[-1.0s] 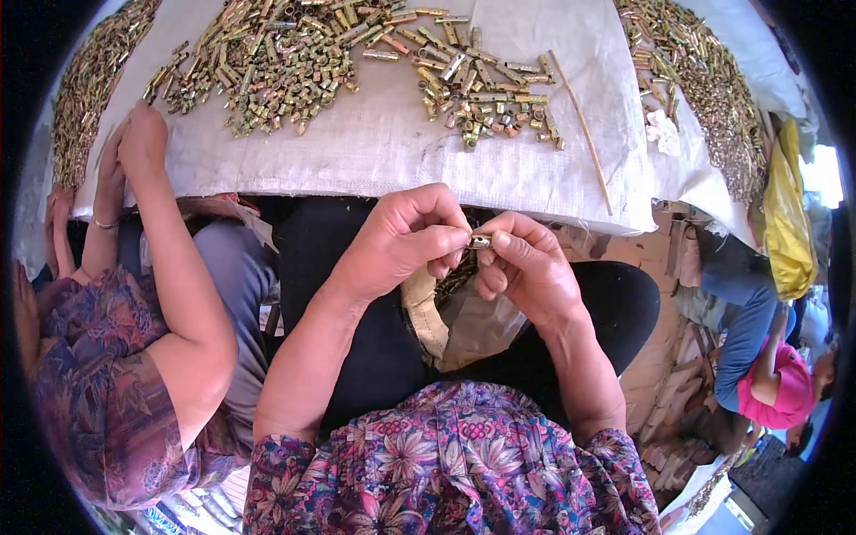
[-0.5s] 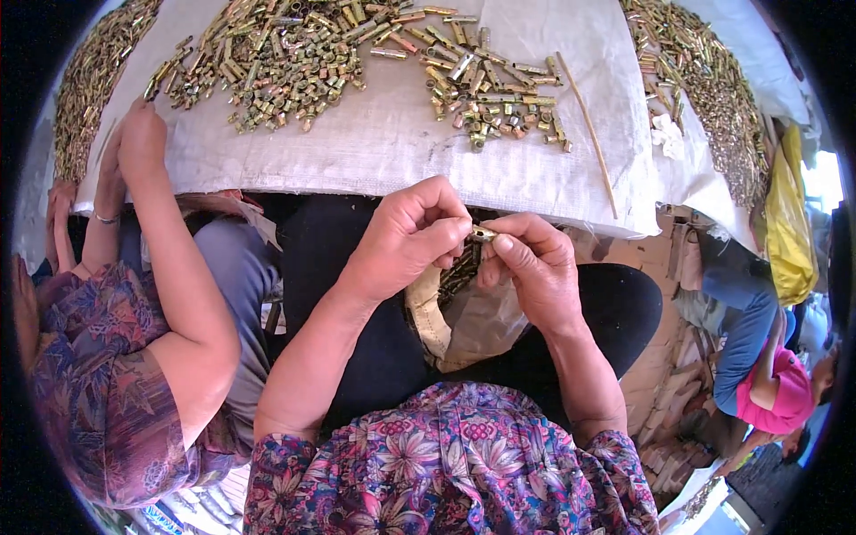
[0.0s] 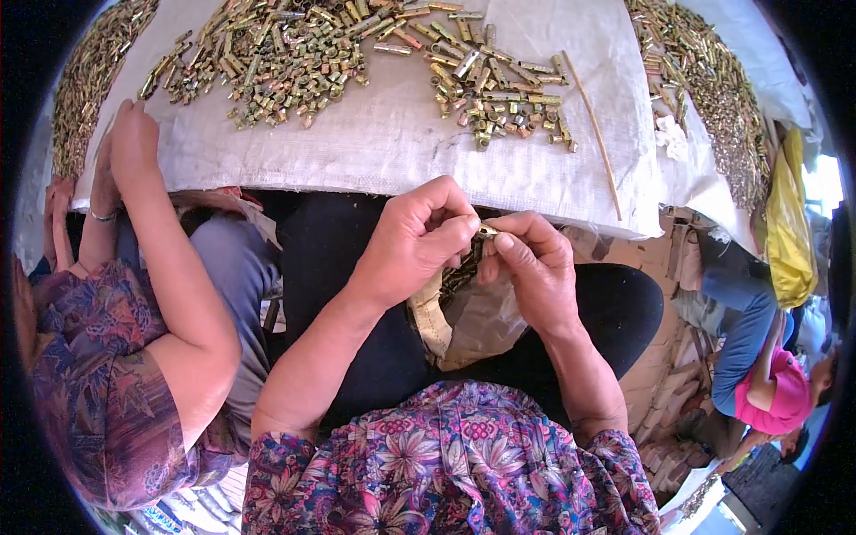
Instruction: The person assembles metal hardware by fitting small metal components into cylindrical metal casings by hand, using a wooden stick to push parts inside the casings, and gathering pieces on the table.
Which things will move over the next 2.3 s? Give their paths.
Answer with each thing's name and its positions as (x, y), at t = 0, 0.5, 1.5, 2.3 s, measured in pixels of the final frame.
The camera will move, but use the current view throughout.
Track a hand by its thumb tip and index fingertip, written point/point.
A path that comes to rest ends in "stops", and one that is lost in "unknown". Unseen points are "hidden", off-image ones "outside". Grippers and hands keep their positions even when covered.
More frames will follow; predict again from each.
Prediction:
brass-colored cylindrical casing: (487, 231) (493, 263) hidden hidden
brass-colored cylindrical casing: (563, 128) (563, 128) (561, 115) (526, 219)
left hand: (474, 223)/(464, 227) (487, 263)/(483, 243) (478, 145)/(462, 133) (483, 218)/(495, 206)
right hand: (498, 237)/(488, 229) (511, 262)/(492, 259) (563, 128)/(559, 98) (544, 210)/(540, 207)

